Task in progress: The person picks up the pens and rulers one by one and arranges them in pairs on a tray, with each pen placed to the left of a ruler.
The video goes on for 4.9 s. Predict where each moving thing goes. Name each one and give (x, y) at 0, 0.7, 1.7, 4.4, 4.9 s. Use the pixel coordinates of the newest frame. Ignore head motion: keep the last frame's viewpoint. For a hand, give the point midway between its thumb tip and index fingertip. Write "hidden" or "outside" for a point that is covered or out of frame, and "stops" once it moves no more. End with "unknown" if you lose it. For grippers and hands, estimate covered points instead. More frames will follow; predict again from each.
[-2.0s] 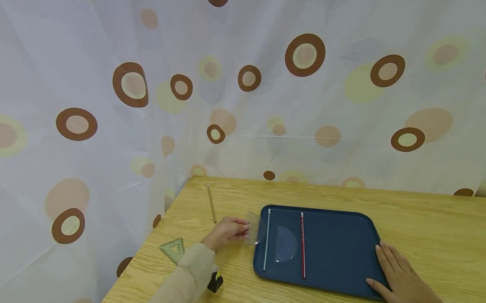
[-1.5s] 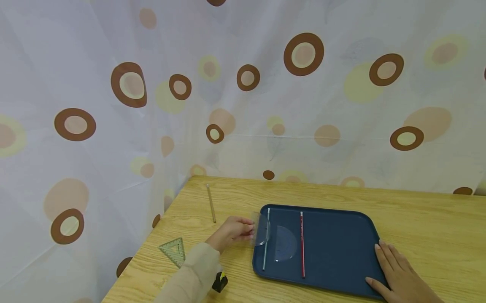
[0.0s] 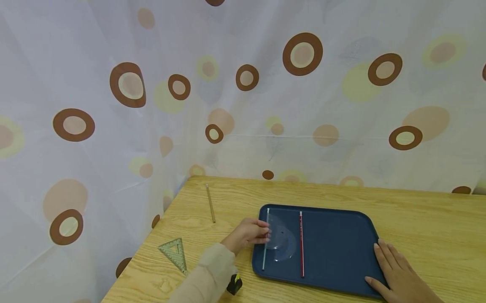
smoky transparent protractor: (276, 231) (286, 232) (303, 237) hidden (324, 247)
left hand: (274, 225) (283, 227) (299, 231) unknown

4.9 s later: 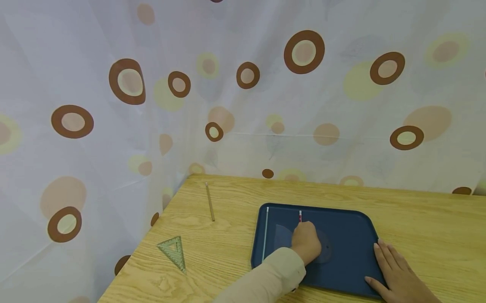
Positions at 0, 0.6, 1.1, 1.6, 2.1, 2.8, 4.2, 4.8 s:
left hand: (317, 237) (312, 234) (311, 228) (301, 221) (286, 215) (268, 209) (245, 202) (235, 198)

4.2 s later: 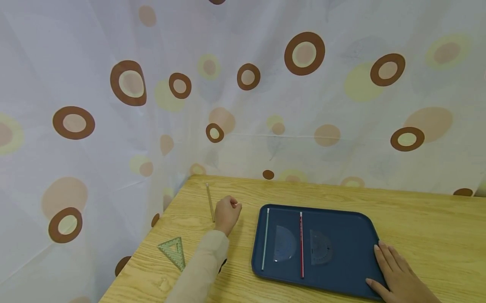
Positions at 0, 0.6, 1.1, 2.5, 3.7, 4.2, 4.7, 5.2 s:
left hand: (245, 203) (236, 199) (228, 198) (220, 212) (218, 214) (218, 217) stops

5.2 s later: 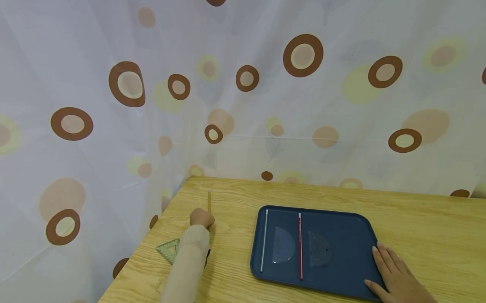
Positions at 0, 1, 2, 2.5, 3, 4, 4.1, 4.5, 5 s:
yellow pencil: (210, 206) (216, 208) (230, 208) (236, 210) (241, 211) (255, 215) (256, 215) (264, 217) (272, 221)
left hand: (214, 220) (222, 220) (237, 222) (242, 224) (247, 225) (259, 228) (260, 228) (269, 230) (277, 235)

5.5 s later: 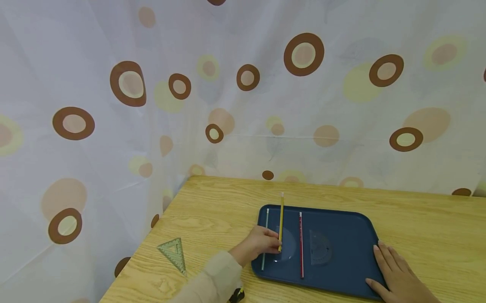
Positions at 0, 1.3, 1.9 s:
yellow pencil: (281, 222) (312, 235) (329, 240)
left hand: (285, 237) (315, 252) (331, 258)

